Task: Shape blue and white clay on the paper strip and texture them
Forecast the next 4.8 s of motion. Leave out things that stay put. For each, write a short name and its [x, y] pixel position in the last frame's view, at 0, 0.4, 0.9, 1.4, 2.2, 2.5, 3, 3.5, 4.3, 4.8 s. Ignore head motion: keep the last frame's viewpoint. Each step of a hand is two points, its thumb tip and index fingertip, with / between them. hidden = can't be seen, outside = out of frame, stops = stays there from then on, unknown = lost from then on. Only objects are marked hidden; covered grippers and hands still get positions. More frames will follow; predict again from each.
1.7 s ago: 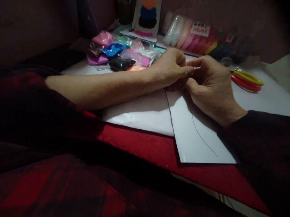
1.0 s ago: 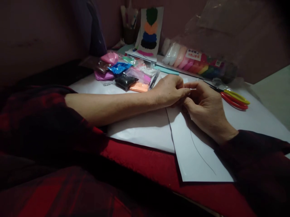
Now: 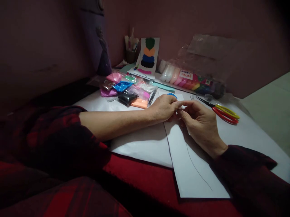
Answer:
small piece of white clay: [183, 107] [179, 105] [175, 101] [180, 103] [180, 105] [184, 105] [179, 106] [180, 105] hidden hidden
left hand: [187, 101]/[177, 111] [188, 105]/[177, 110] [177, 102]/[177, 104] [181, 103]/[180, 103] [185, 104]/[181, 102] [193, 99]/[181, 104] [185, 100]/[179, 107] [181, 105]/[180, 103] [188, 103]/[181, 106] [183, 102]/[179, 103]
right hand: [178, 110]/[177, 105] [178, 111]/[177, 104] [177, 108]/[177, 102] [177, 109]/[182, 102] [176, 108]/[179, 105] [178, 106]/[181, 106] [177, 107]/[180, 107] [177, 105]/[182, 107] [176, 109]/[180, 105] [176, 108]/[182, 103]

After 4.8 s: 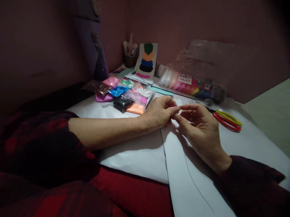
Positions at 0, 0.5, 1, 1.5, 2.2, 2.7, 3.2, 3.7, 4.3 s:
left hand: [181, 108]/[177, 110] [186, 103]/[178, 109] [177, 108]/[176, 111] [181, 107]/[177, 113] [177, 111]/[176, 112] [183, 108]/[176, 111] [183, 104]/[174, 114] [179, 106]/[174, 115] [175, 109]/[174, 115]
right hand: [173, 115]/[180, 109] [175, 114]/[181, 113] [173, 115]/[180, 112] [176, 114]/[181, 113] [174, 114]/[178, 113] [175, 114]/[179, 113] [175, 114]/[178, 114] [174, 115]/[177, 114] [172, 117]/[176, 117]

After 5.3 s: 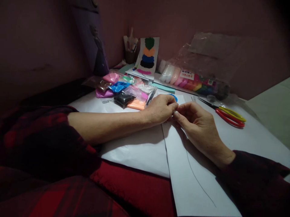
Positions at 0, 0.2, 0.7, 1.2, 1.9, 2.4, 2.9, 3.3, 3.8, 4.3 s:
left hand: [176, 105]/[176, 111] [176, 105]/[176, 111] [175, 105]/[175, 111] [176, 106]/[176, 111] [182, 106]/[179, 108] [194, 102]/[178, 107] [189, 97]/[178, 106] [185, 95]/[177, 106] [190, 107]/[179, 107] [193, 102]/[179, 107]
right hand: [173, 113]/[177, 113] [173, 114]/[177, 114] [174, 113]/[177, 114] [173, 114]/[177, 114] [174, 111]/[182, 109] [176, 110]/[177, 111] [179, 107]/[182, 107] [179, 107]/[183, 107] [178, 110]/[183, 107] [178, 109]/[182, 107]

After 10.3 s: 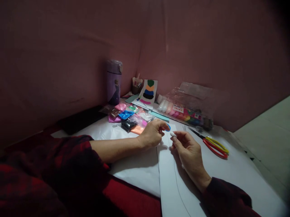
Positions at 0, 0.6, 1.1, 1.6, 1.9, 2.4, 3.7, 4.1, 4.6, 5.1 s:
small piece of white clay: [173, 134] [164, 139] [164, 138] [165, 137] [164, 136] [166, 134] [164, 143] [164, 144] [175, 133] hidden
left hand: [164, 134]/[168, 132] [157, 133]/[162, 126] [156, 132]/[162, 126] [155, 131]/[162, 123] [155, 129]/[161, 121] [155, 127]/[161, 119] [154, 118]/[156, 110] [155, 118]/[157, 112] [157, 123]/[160, 119] [162, 132]/[168, 130]
right hand: [171, 136]/[173, 134] [166, 140]/[164, 138] [166, 140]/[164, 138] [166, 137]/[166, 137] [166, 137]/[164, 135] [168, 135]/[165, 133] [169, 142]/[164, 143] [168, 143]/[163, 143] [178, 134]/[175, 132] [169, 143]/[171, 157]

